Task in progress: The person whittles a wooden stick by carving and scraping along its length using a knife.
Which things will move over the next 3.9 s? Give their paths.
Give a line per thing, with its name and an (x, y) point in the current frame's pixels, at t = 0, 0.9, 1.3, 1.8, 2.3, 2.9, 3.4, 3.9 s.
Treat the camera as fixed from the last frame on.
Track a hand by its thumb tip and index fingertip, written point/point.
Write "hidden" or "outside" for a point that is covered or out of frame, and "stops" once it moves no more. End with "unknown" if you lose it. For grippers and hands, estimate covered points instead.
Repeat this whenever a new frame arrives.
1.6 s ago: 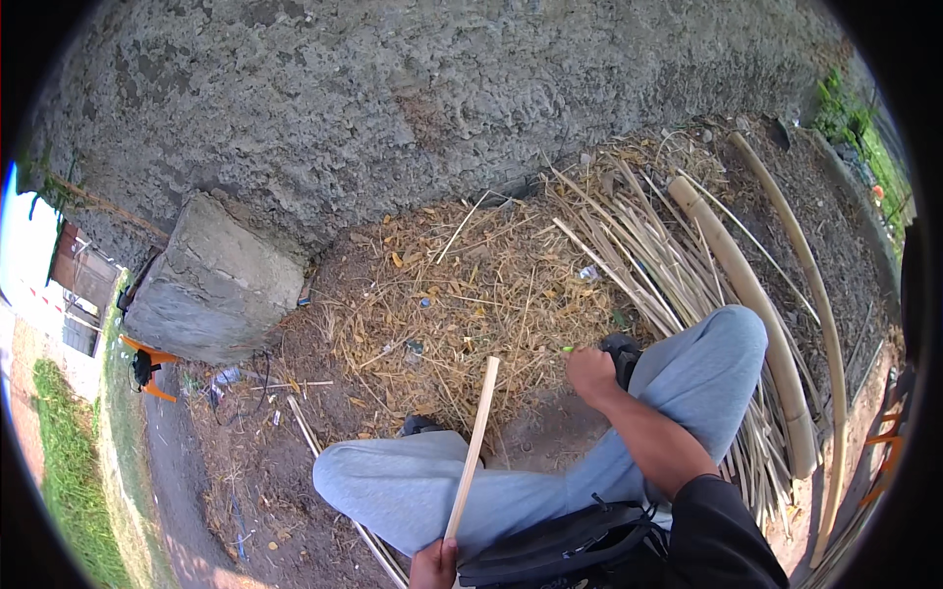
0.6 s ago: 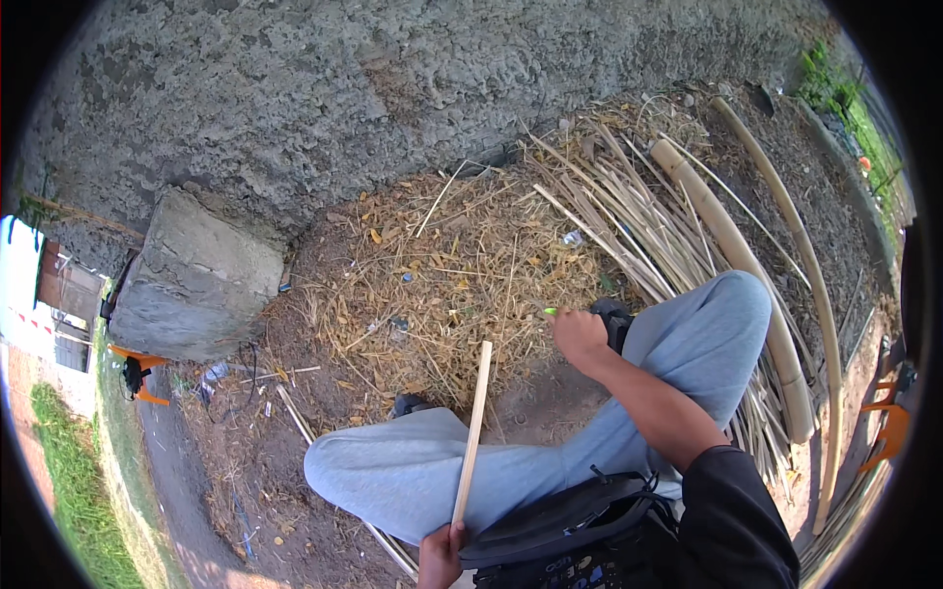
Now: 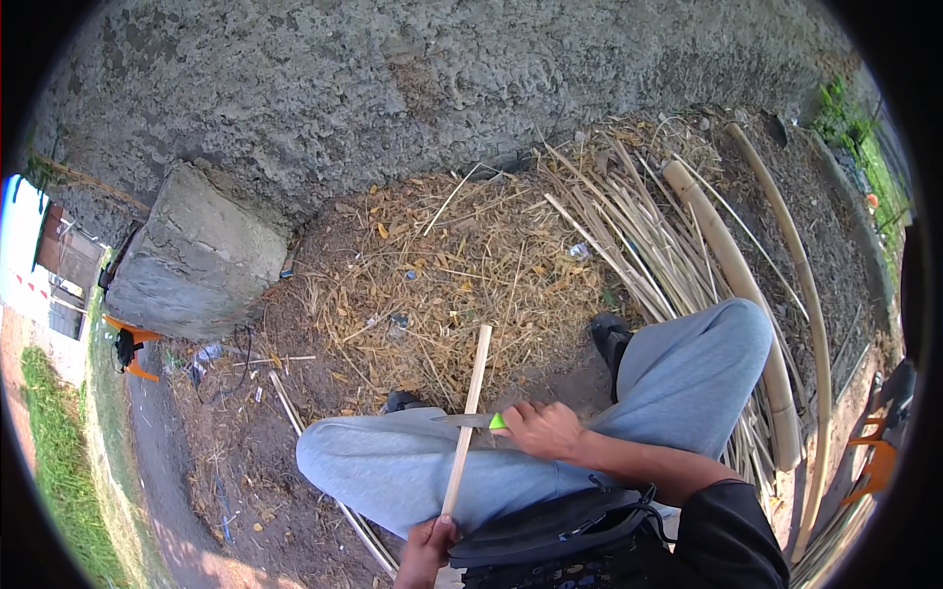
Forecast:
long flat bamboo strip: (455, 477) (447, 502) (442, 490) (465, 496) (429, 515) (455, 472) (449, 477) (446, 477)
knife with green handle: (495, 421) (561, 331) (491, 403) (498, 392) (567, 312) (509, 385) (499, 374) (490, 375)
left hand: (444, 515)/(454, 534) (434, 541)/(439, 561) (433, 530)/(442, 552) (450, 544)/(458, 535) (429, 549)/(439, 568) (443, 508)/(454, 528) (438, 505)/(448, 525) (436, 506)/(446, 527)
right hand: (497, 430)/(517, 417) (552, 338)/(566, 341) (498, 407)/(512, 403) (500, 400)/(520, 395) (557, 323)/(569, 333) (512, 394)/(531, 388) (499, 383)/(513, 378) (491, 383)/(503, 379)

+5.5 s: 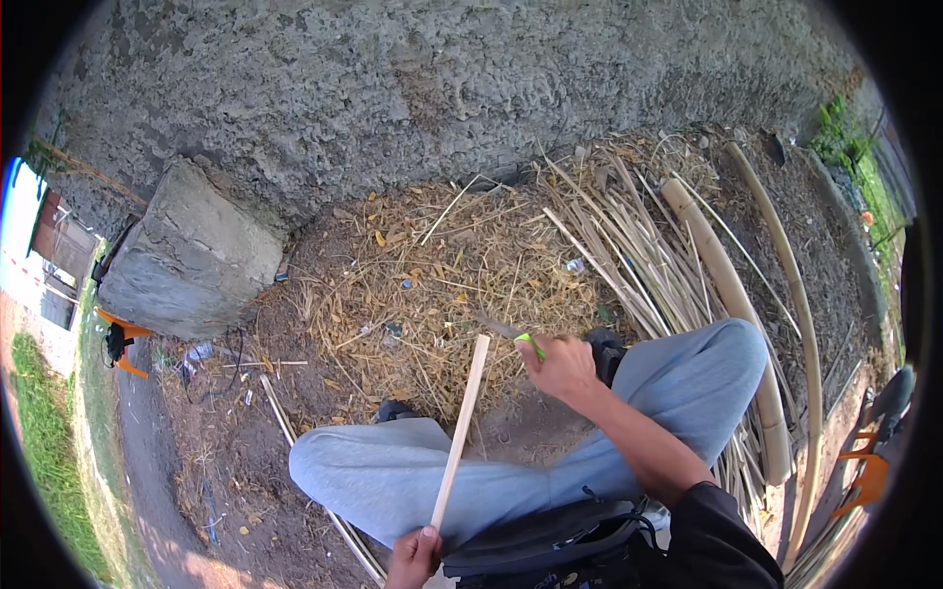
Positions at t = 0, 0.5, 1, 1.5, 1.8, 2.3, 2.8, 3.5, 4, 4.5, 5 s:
long flat bamboo strip: (445, 492) (446, 486) (441, 484) (442, 486) (442, 490) (436, 492) (438, 477) (421, 403) (441, 313) (404, 341) (403, 353)
knife with green handle: (522, 337) (504, 387) (476, 451) (475, 453) (497, 390) (542, 312) (486, 414) (582, 260) (634, 194) (623, 229) (617, 252)
left hand: (430, 526)/(439, 544) (438, 524)/(440, 541) (425, 510)/(438, 539) (429, 510)/(446, 537) (429, 518)/(447, 539) (424, 524)/(434, 542) (418, 485)/(432, 520) (388, 411)/(382, 460) (408, 331)/(404, 345) (408, 351)/(386, 321) (433, 347)/(413, 318)
right hand: (513, 359)/(528, 361) (505, 395)/(517, 397) (478, 459)/(497, 448) (478, 458)/(494, 445) (500, 397)/(517, 393) (543, 322)/(556, 337) (489, 427)/(500, 423) (536, 288)/(530, 281) (583, 200)/(588, 221) (586, 231)/(588, 252) (584, 247)/(576, 259)

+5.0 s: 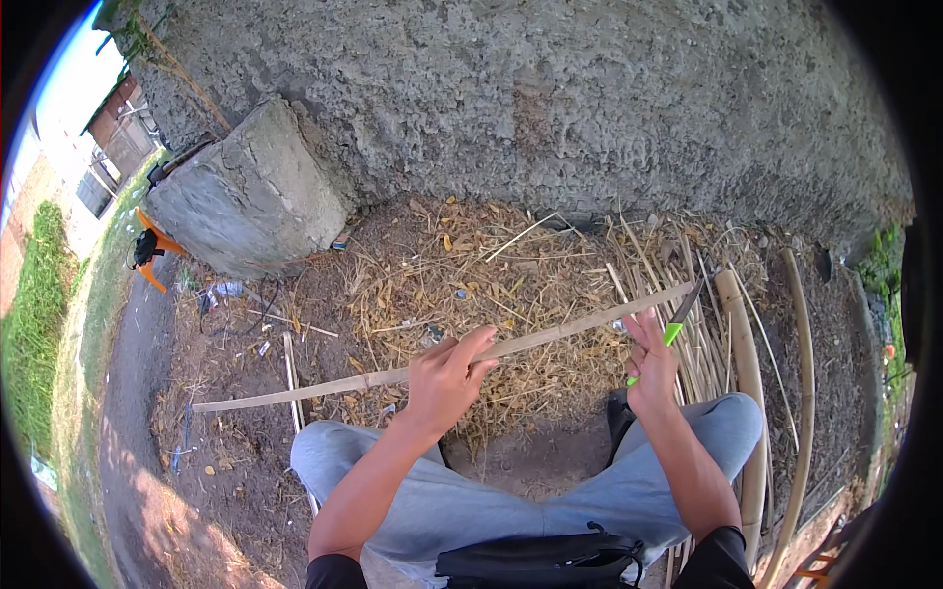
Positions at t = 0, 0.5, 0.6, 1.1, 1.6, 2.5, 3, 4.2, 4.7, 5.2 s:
long flat bamboo strip: (461, 361) (485, 370) (512, 352) (540, 334) (533, 340) (603, 342) (596, 345) (570, 340) (569, 349) (553, 354)
knife with green handle: (675, 324) (653, 337) (678, 324) (717, 320) (717, 321) (745, 322) (744, 322) (727, 311) (728, 318) (719, 322)
left hand: (494, 363)/(487, 331) (542, 385)/(542, 352) (546, 394)/(533, 347) (472, 358)/(458, 320) (472, 354)/(468, 335) (471, 373)/(517, 354) (480, 379)/(510, 363) (475, 367)/(480, 351) (495, 377)/(494, 363) (475, 355)/(475, 354)
right hand: (650, 312)/(637, 320) (623, 330)/(615, 345) (651, 316)/(642, 332) (696, 303)/(685, 318) (698, 302)/(689, 315) (725, 300)/(712, 309) (726, 299)/(709, 305) (710, 301)/(694, 286) (715, 305)/(700, 291) (706, 310)/(692, 295)

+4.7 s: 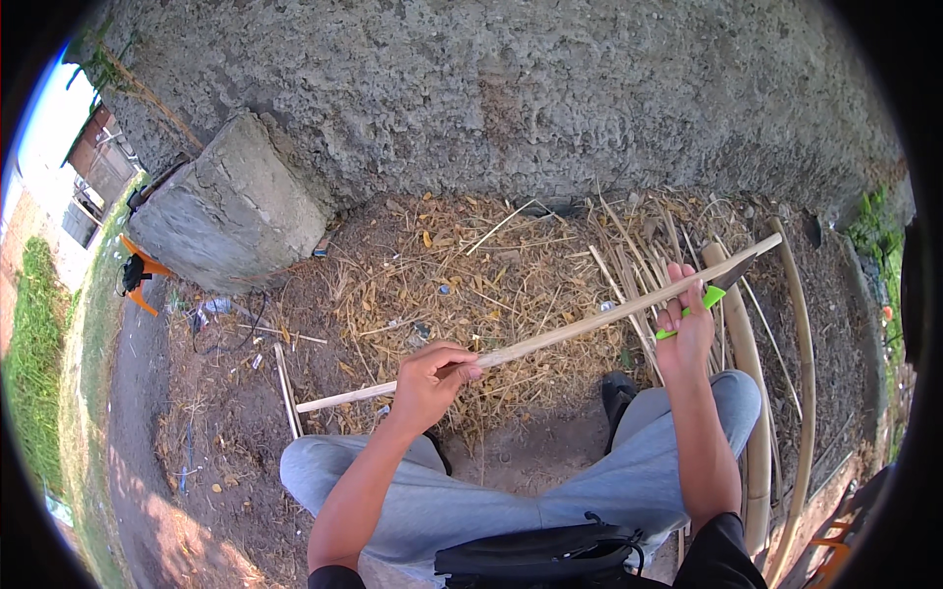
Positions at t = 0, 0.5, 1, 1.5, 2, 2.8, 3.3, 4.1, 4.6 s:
long flat bamboo strip: (551, 337) (534, 344) (538, 354) (534, 353) (488, 339) (491, 357) (483, 385) (464, 410) (488, 373)
knife with green handle: (715, 293) (706, 298) (698, 301) (704, 308) (661, 302) (505, 407) (537, 345) (576, 310) (497, 412)
left hand: (478, 372)/(476, 358) (455, 352)/(455, 350) (480, 373)/(479, 368) (480, 363)/(465, 357) (440, 373)/(424, 368) (466, 416)/(483, 429) (461, 434)/(479, 439) (443, 466)/(460, 468) (465, 430)/(486, 437)
right hand: (700, 280)/(684, 267) (691, 286)/(676, 272) (684, 290)/(669, 276) (690, 294)/(676, 281) (671, 293)/(641, 284) (502, 421)/(518, 408) (530, 365)/(543, 360) (583, 319)/(572, 335) (500, 424)/(510, 413)

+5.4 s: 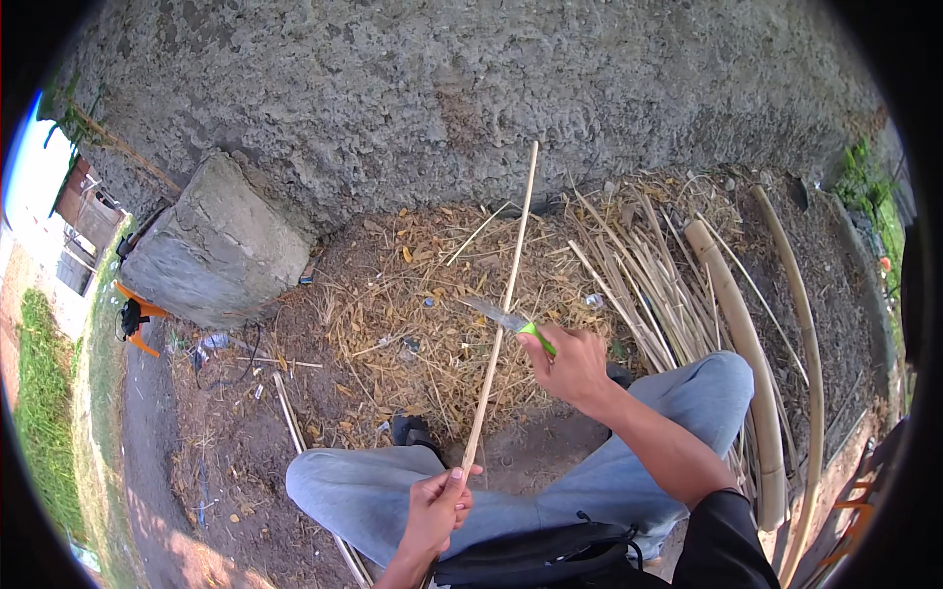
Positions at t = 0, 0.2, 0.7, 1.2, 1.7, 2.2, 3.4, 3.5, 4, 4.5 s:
long flat bamboo strip: (477, 424) (472, 447) (429, 480) (461, 401) (466, 399) (462, 429) (438, 402) (454, 387) stops
knife with green handle: (528, 327) (539, 308) (631, 250) (474, 424) (478, 425) (520, 332) (467, 423) (473, 422) (471, 418) (469, 412)
left hand: (457, 471)/(477, 474) (448, 499)/(466, 503) (398, 530)/(417, 537) (441, 460)/(466, 461) (447, 454)/(475, 463) (443, 482)/(468, 490) (425, 458)/(444, 458) (436, 451)/(453, 451) stops
right hand: (525, 336)/(538, 339) (536, 321)/(549, 328) (623, 257)/(601, 283) (475, 436)/(493, 425) (476, 440)/(496, 426) (518, 340)/(534, 342) (470, 431)/(484, 424) (472, 435)/(487, 424) (470, 430)/(490, 418) (467, 429)/(490, 417)

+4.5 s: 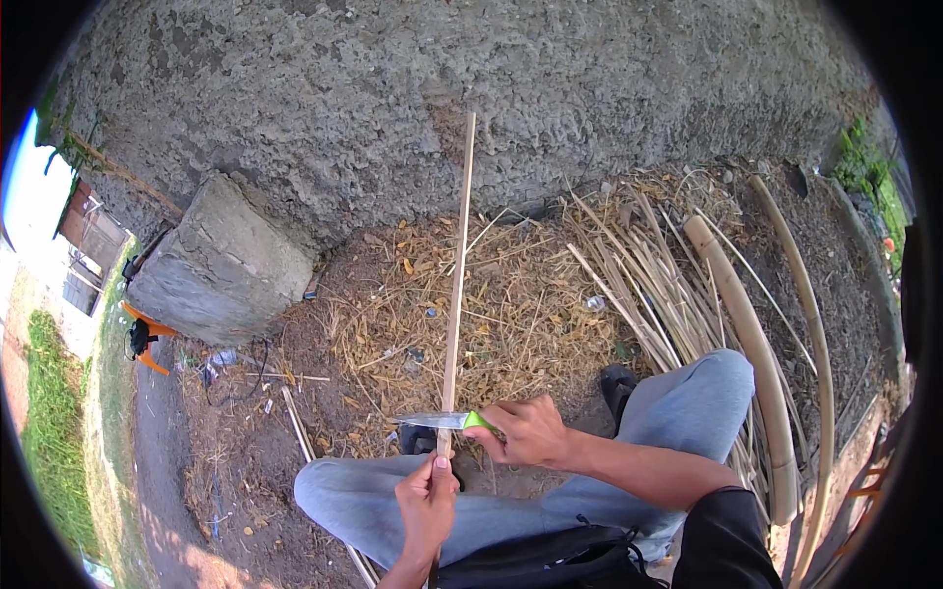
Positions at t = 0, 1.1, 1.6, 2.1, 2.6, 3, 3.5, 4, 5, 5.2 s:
long flat bamboo strip: (448, 396) (449, 393) (449, 397) (448, 411) (456, 470) (436, 499) (407, 418) (442, 405) (454, 405) (452, 425)
knife with green handle: (469, 420) (470, 425) (468, 434) (485, 375) (540, 291) (624, 259) (565, 330) (524, 362) (475, 415) (501, 350)
left hand: (442, 460)/(454, 456) (439, 453)/(458, 459) (441, 458)/(460, 459) (436, 472)/(452, 474) (432, 526)/(440, 547) (392, 567)/(396, 564) (410, 498)/(395, 486) (423, 461)/(435, 458) (435, 461)/(456, 482) (432, 478)/(451, 498)
right hand: (467, 436)/(490, 425) (470, 438)/(492, 428) (466, 433)/(493, 423) (484, 381)/(508, 381) (534, 302)/(547, 308) (626, 251)/(613, 270) (559, 339)/(582, 336) (526, 370)/(535, 365) (477, 419)/(492, 406) (490, 383)/(503, 371)

